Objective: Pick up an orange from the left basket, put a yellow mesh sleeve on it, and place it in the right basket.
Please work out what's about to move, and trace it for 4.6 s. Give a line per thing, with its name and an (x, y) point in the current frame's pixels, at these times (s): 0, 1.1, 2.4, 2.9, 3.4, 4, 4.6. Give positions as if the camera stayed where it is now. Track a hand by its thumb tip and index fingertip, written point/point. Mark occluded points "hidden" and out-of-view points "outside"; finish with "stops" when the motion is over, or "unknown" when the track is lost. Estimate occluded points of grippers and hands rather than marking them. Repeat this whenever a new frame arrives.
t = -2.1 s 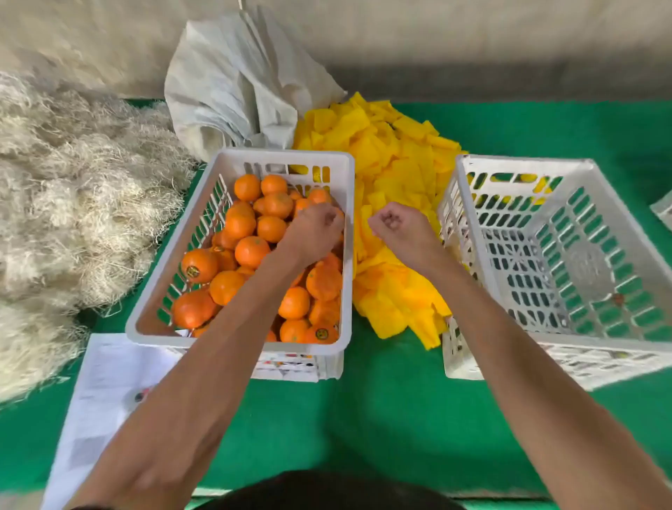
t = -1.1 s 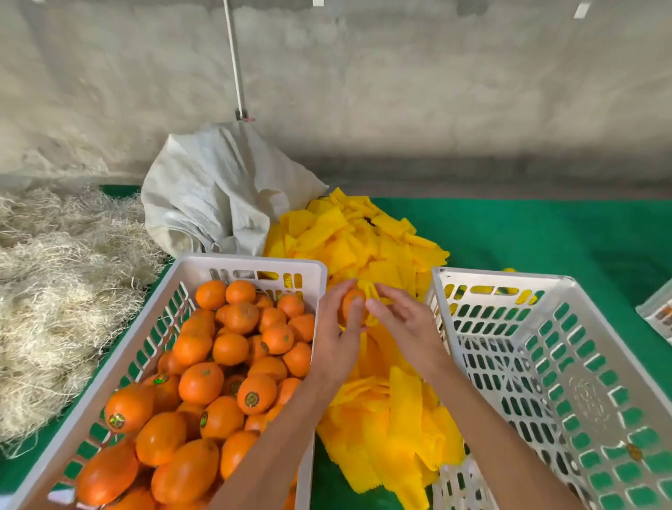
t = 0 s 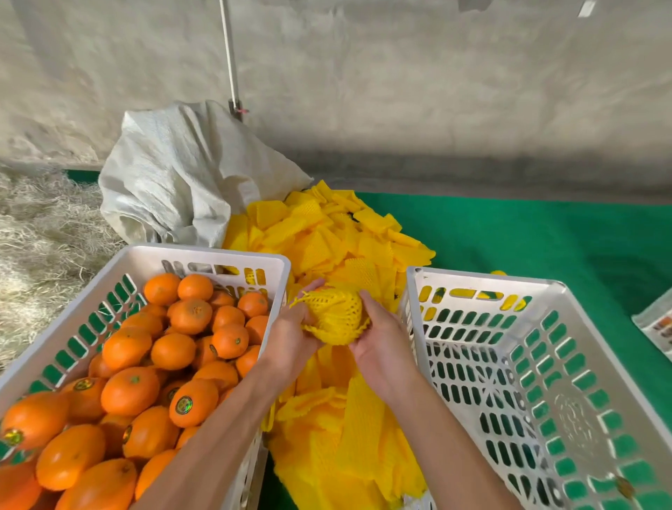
orange: (334, 315) (341, 300) (451, 338) hidden hidden hidden hidden
yellow mesh sleeve: (334, 315) (336, 302) (451, 336) hidden hidden hidden hidden
orange: (230, 340) (230, 340) (230, 340) (230, 340) (230, 340) (230, 340) (253, 321)
yellow mesh sleeve: hidden hidden hidden (355, 354) (331, 295) (334, 310) (338, 297)
left hand: (313, 322)/(325, 285) (322, 298)/(343, 294) (376, 438)/(360, 389) (351, 330)/(343, 328) (331, 310)/(330, 288) (315, 315)/(332, 304) (243, 301)/(244, 289)
right hand: (359, 293)/(347, 287) (379, 290)/(375, 280) (436, 332)/(473, 339) (437, 313)/(439, 312) (324, 295)/(336, 295) (359, 303)/(351, 299) (368, 293)/(364, 289)

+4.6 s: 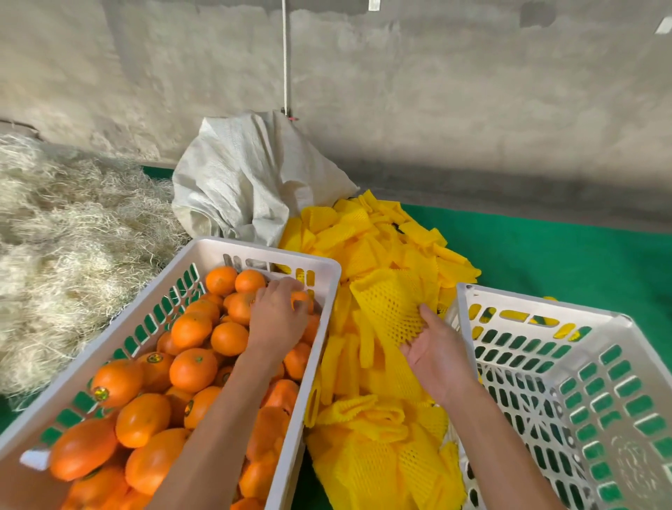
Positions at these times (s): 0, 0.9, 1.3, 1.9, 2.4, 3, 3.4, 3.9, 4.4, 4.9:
orange: (307, 320) (352, 292) (382, 308) (383, 314) (376, 310) (375, 308) (377, 320) (390, 342) (506, 300) (489, 366)
yellow mesh sleeve: (388, 305) (392, 314) (402, 313) (380, 314) (376, 320) (375, 326) (376, 320) (390, 342) (504, 299) (489, 365)
left hand: (298, 299)/(299, 288) (359, 294)/(349, 275) (365, 289)/(380, 294) (353, 298)/(372, 306) (359, 303)/(376, 298) (361, 296)/(368, 288) (368, 300)/(367, 287) (378, 311)/(371, 301) (343, 289)/(357, 291) (345, 290)/(356, 284)
right hand: (420, 305)/(413, 301) (416, 313)/(409, 295) (385, 324)/(402, 304) (371, 326)/(391, 298) (408, 307)/(401, 290) (414, 313)/(404, 310) (390, 309)/(394, 297) (383, 355)/(396, 308) (496, 292)/(524, 290) (483, 365)/(511, 376)

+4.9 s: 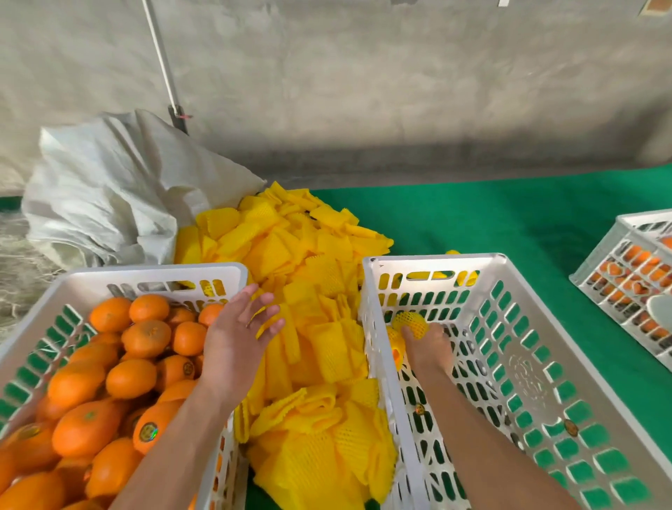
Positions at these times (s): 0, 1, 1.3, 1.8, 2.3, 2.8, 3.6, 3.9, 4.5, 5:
orange: (410, 327) (417, 340) stops
yellow mesh sleeve: (410, 326) (418, 343) stops
orange: (147, 338) (147, 338) (147, 338) (147, 338) (147, 338) (147, 338) (249, 281) (280, 295) (291, 303) (298, 309)
yellow mesh sleeve: hidden (275, 297) (262, 294) (287, 306) (301, 297) (298, 293) (293, 293) (300, 298) (289, 304) (293, 308)
left hand: (247, 294)/(260, 285) (247, 293)/(255, 298) (256, 293)/(262, 309) (260, 316)/(259, 303) (215, 300)/(221, 298) (202, 344)/(192, 312) (249, 287)/(241, 266) (268, 299)/(277, 285) (255, 296)/(280, 294) (273, 298)/(297, 300)
right hand: (403, 327)/(429, 331) (281, 308)/(293, 303) (263, 314)/(272, 301) (299, 301)/(292, 296) (325, 281)/(317, 281) (323, 304)/(314, 289) (302, 298)/(301, 275) (290, 314)/(303, 286) (282, 308)/(302, 273) (268, 333)/(299, 279)

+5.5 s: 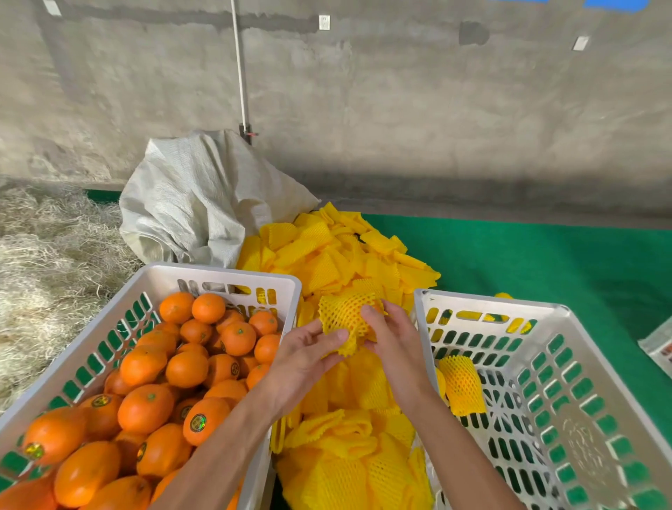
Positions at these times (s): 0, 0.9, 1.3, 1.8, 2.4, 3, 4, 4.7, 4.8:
orange: (440, 383) (440, 383) (440, 383) (440, 383) (440, 383) (440, 383) (433, 362) (432, 368) (432, 368)
yellow mesh sleeve: (440, 383) (440, 383) (440, 383) (440, 383) (440, 383) (440, 383) (433, 361) (432, 368) (432, 368)
orange: (346, 315) (331, 330) (332, 330) (333, 321) (465, 291) (491, 369) (496, 376) (483, 368) (480, 364)
yellow mesh sleeve: (346, 317) (331, 330) (332, 330) (333, 321) (464, 291) (491, 368) (496, 379) (484, 368) (480, 364)
left hand: (348, 336)/(351, 324) (338, 321)/(344, 311) (333, 314)/(338, 312) (338, 322)/(327, 305) (398, 324)/(393, 304) (381, 333)/(382, 319) (362, 333)/(357, 321) (368, 340)/(362, 327) (369, 340)/(361, 327)
right hand: (365, 305)/(370, 296) (350, 312)/(356, 304) (355, 314)/(357, 313) (335, 343)/(351, 284) (457, 290)/(474, 297) (481, 368)/(510, 379) (418, 364)/(437, 357) (481, 372)/(490, 353) (479, 370)/(496, 354)

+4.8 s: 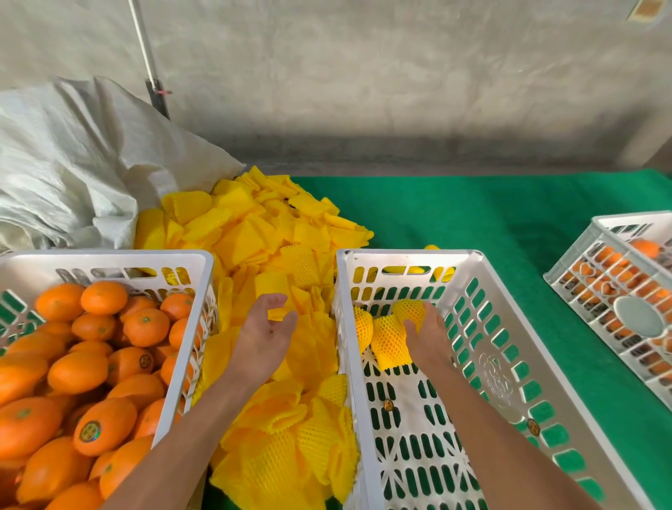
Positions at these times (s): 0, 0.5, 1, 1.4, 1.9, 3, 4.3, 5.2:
yellow mesh sleeve: (390, 342) (387, 339) (388, 328) stops
yellow mesh sleeve: (411, 315) (413, 317) (420, 325) stops
orange with sticker: (105, 426) (105, 426) (105, 426) (105, 426) (105, 426) hidden (245, 308) (253, 302)
yellow mesh sleeve: hidden hidden hidden hidden (255, 289) (240, 322) (281, 286) hidden
left hand: (293, 309)/(286, 296) (294, 310)/(290, 297) (297, 315)/(296, 306) (302, 334)/(296, 303) (253, 287)/(239, 289) (135, 423)/(146, 386) (264, 287)/(262, 289) (247, 285)/(265, 290)
right hand: (409, 321)/(425, 304) (380, 358)/(394, 314) (383, 335)/(394, 310) (347, 278)/(343, 270) (263, 272)/(277, 279) (257, 314)/(262, 331) (286, 285)/(291, 289) (271, 311)/(267, 298)

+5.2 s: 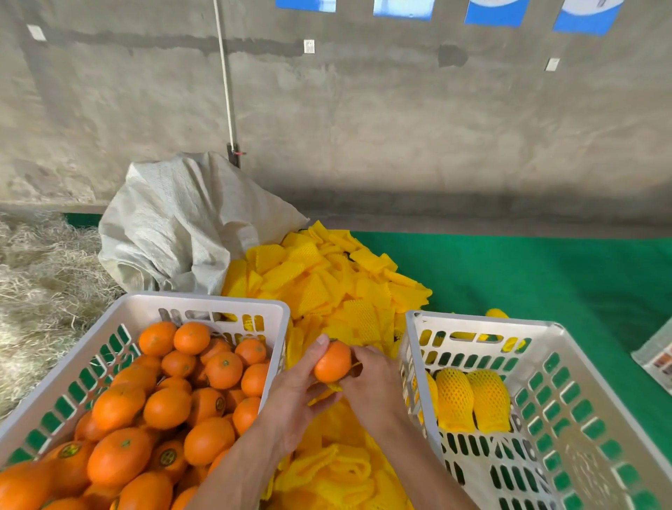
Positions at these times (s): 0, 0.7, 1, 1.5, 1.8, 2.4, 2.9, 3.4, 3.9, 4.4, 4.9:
orange with sticker: (332, 361) (318, 369) (327, 369) (318, 361) (324, 352) (319, 343) (441, 314) (526, 387) (520, 395) (521, 400) (521, 407)
yellow mesh sleeve: hidden (331, 352) (334, 338) (326, 340) (325, 338) (319, 338) (442, 310) (526, 385) (520, 392) (521, 398) (521, 407)
left hand: (328, 343)/(339, 348) (324, 361)/(315, 370) (329, 360)/(334, 362) (339, 357)/(310, 353) (323, 356)/(335, 357) (329, 359)/(305, 330) (363, 380)/(347, 332) (353, 379)/(343, 347) (355, 389)/(355, 367) (376, 439)/(367, 416) (335, 398)/(336, 404)
right hand: (341, 369)/(338, 355) (330, 360)/(328, 350) (337, 359)/(340, 340) (344, 358)/(344, 350) (339, 361)/(349, 344) (340, 360)/(347, 344) (416, 312)/(451, 301) (509, 396)/(537, 376) (501, 408)/(518, 379) (468, 352)/(476, 342) (337, 364)/(339, 360)

